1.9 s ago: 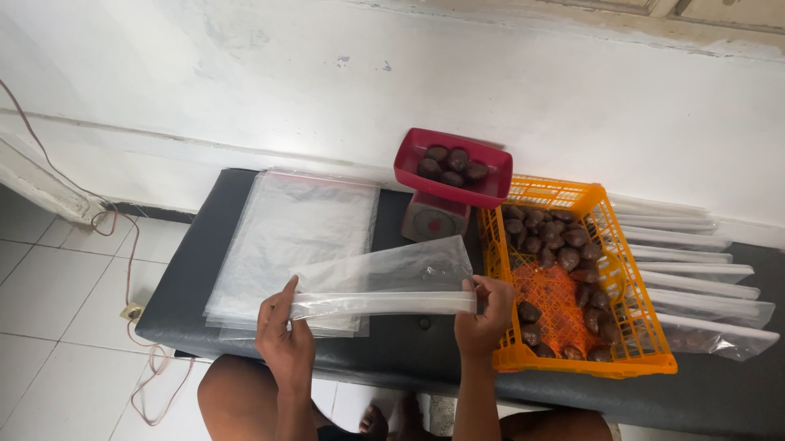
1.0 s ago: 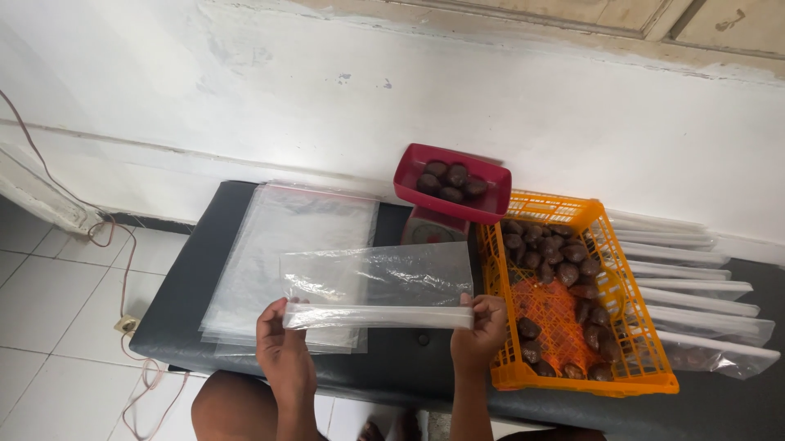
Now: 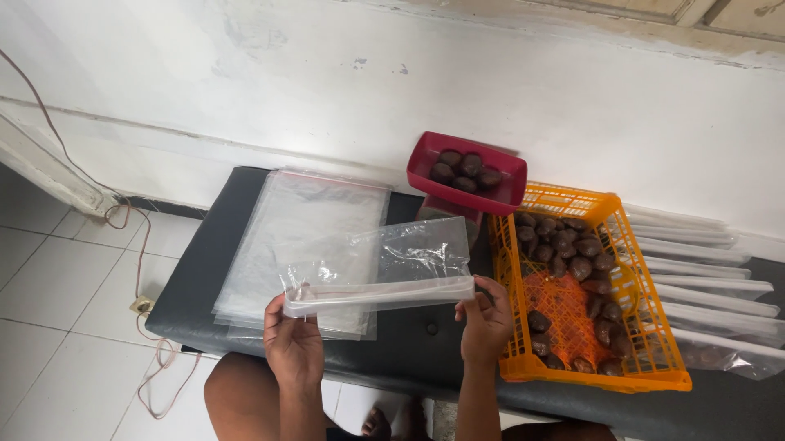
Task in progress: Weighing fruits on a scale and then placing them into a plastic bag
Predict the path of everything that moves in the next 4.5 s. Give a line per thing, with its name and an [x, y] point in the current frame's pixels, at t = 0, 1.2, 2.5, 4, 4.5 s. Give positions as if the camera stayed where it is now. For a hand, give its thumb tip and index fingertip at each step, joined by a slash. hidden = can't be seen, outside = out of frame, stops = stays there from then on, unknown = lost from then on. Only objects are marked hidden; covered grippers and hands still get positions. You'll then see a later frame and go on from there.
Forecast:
clear plastic bag: [378, 272] [405, 301] [419, 310] stops
left hand: [296, 312]/[284, 297] [330, 323]/[329, 305] [353, 321]/[355, 310] [402, 321]/[407, 311] [401, 316]/[410, 297]
right hand: [466, 294]/[475, 283] [484, 301]/[478, 299] [493, 317]/[495, 299] [483, 313]/[472, 297] [466, 320]/[482, 287]

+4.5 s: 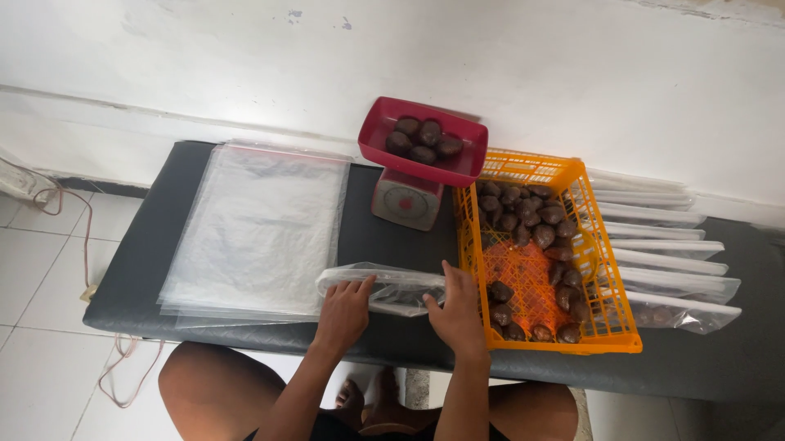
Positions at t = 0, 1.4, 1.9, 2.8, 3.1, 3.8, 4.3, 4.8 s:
brown salak fruit: [449, 146] [449, 146] [449, 146] [448, 141] [443, 192] [392, 295] [405, 294] [406, 294]
left hand: [364, 296]/[372, 276] [367, 309]/[365, 281] [371, 312]/[369, 279] [343, 369]/[341, 348] [358, 342]/[361, 326] [396, 304]/[390, 288] [400, 268]/[392, 264] [411, 137]/[405, 128]
right hand: [427, 299]/[443, 264] [414, 323]/[403, 284] [409, 315]/[400, 289] [454, 154]/[451, 140] [427, 203]/[434, 180] [422, 286]/[422, 269] [438, 271]/[435, 268] [437, 275]/[435, 276]

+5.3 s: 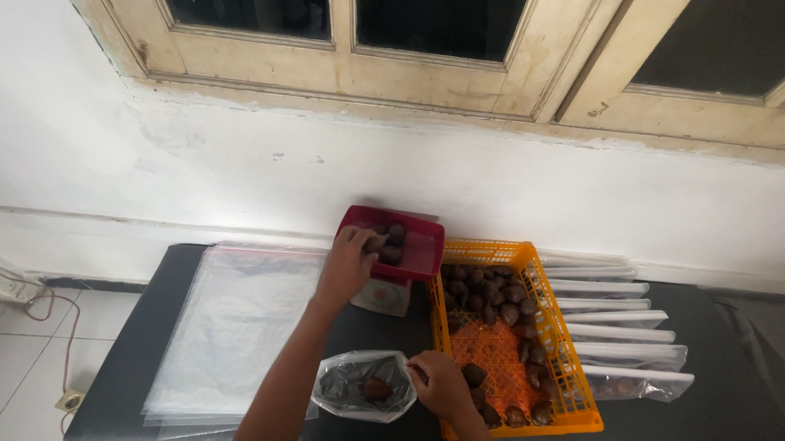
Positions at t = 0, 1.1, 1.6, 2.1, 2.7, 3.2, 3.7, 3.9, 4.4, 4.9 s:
brown salak fruit: [373, 244] [361, 375] hidden hidden [388, 378] stops
brown salak fruit: [390, 255] [390, 255] [390, 255] [390, 255] [384, 255] [393, 248] [373, 355] [364, 380] [362, 386] [362, 386]
left hand: [373, 257]/[374, 235] [367, 375]/[370, 361] [354, 396]/[360, 387] [344, 397]/[351, 394] [358, 399]/[352, 392] [353, 400]/[351, 391] [351, 399]/[352, 392] [351, 401]/[352, 390] [347, 395]/[346, 393] [371, 326]/[371, 319]
right hand: [405, 369]/[404, 370] [403, 369]/[404, 365] [372, 403]/[360, 371] [377, 397]/[374, 384] [373, 256]/[383, 239] [387, 246]/[387, 243] [382, 355]/[368, 344] [364, 385]/[357, 370] [412, 338]/[412, 328] [419, 355]/[418, 350]

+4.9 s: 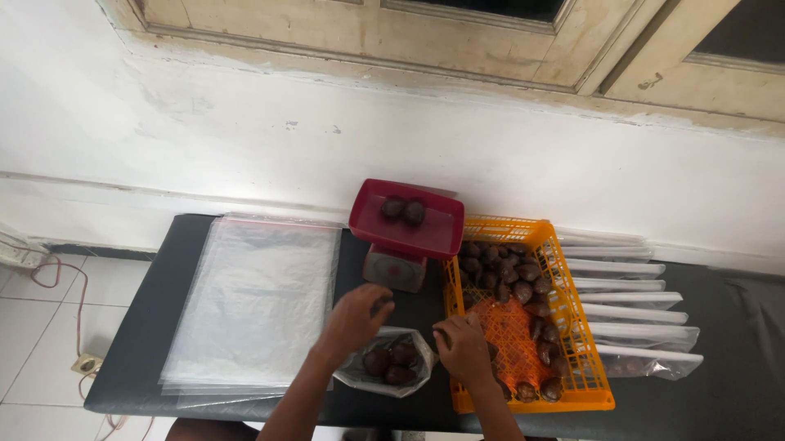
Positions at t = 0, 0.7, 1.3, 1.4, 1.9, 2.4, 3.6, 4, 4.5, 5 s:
brown salak fruit: [392, 208] [392, 207] [350, 271] [340, 282] [329, 306] [326, 317] [360, 350] stops
left hand: [391, 305]/[390, 298] [395, 211]/[396, 202] [336, 276]/[348, 259] [326, 286]/[337, 269] [311, 308]/[328, 297] [318, 322]/[326, 309] [372, 338]/[379, 333] [361, 249]/[378, 231] [432, 211]/[412, 183] [401, 217]/[411, 202]

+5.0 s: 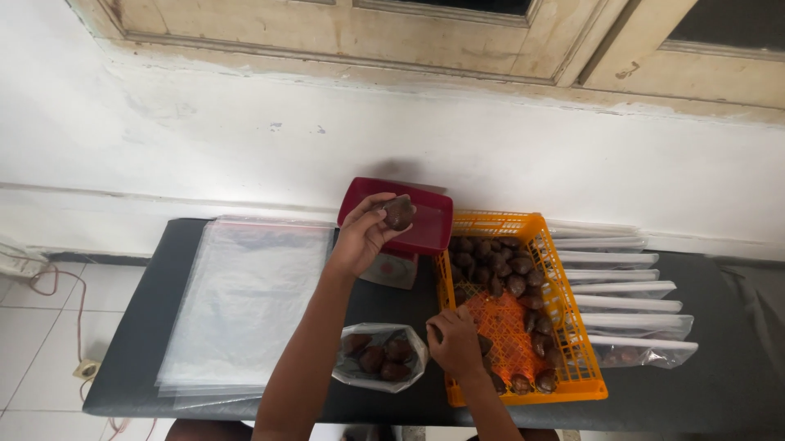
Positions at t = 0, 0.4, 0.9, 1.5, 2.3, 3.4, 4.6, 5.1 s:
clear plastic bag: [379, 356] [379, 356] [379, 356] [379, 356] [372, 359] [367, 358] [369, 371] [364, 354]
brown salak fruit: [397, 349] [397, 349] [397, 349] [397, 349] [397, 349] hidden [383, 361] hidden
brown salak fruit: [372, 359] [372, 359] [372, 359] [372, 359] [372, 359] [365, 358] [362, 373] [361, 367]
brown salak fruit: [397, 213] [351, 282] [336, 358] [353, 363] [354, 365] [343, 360] [346, 379] [340, 371]
left hand: [384, 213]/[393, 198] [333, 276]/[345, 268] [344, 365]/[330, 346] [357, 369]/[349, 359] [322, 357]/[322, 341] [294, 366]/[296, 361] [339, 372]/[337, 368] [285, 355]/[287, 355]
right hand: [429, 326]/[429, 325] [428, 329]/[428, 328] [425, 332]/[426, 328] [425, 331]/[424, 328] [416, 358]/[422, 354] [431, 338]/[421, 336] [395, 358]/[400, 352] [431, 339]/[426, 333]

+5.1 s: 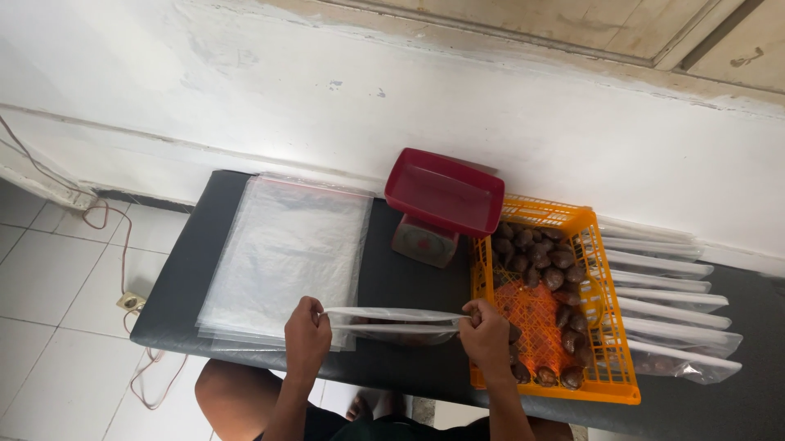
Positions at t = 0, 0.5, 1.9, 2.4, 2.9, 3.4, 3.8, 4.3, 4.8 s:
clear plastic bag: [396, 326] [399, 332] [407, 325] [410, 329] [410, 316] [409, 318] [408, 316] [417, 321] [417, 313]
brown salak fruit: [415, 347] [417, 338] [422, 329] [426, 330] [425, 329] [424, 328] [424, 327] hidden hidden
brown salak fruit: [394, 338] [395, 332] [401, 327] [401, 325] [402, 322] [403, 319] [403, 322] hidden hidden
brown salak fruit: [373, 338] [368, 329] [371, 319] [381, 323] [377, 320] [373, 318] [370, 316] hidden hidden
left hand: [321, 315]/[323, 315] [340, 313]/[350, 322] [348, 310]/[351, 317] [368, 316]/[362, 314] [334, 301]/[334, 294] [336, 302]/[343, 306] [344, 301]/[349, 306] [335, 310]/[346, 309] [345, 305]/[343, 302]
right hand: [467, 320]/[461, 314] [449, 320]/[456, 322] [472, 315]/[470, 316] [453, 322]/[457, 315] [490, 312]/[487, 307] [482, 314]/[477, 313] [476, 315]/[474, 314] [499, 315]/[496, 313] [496, 309]/[488, 307]

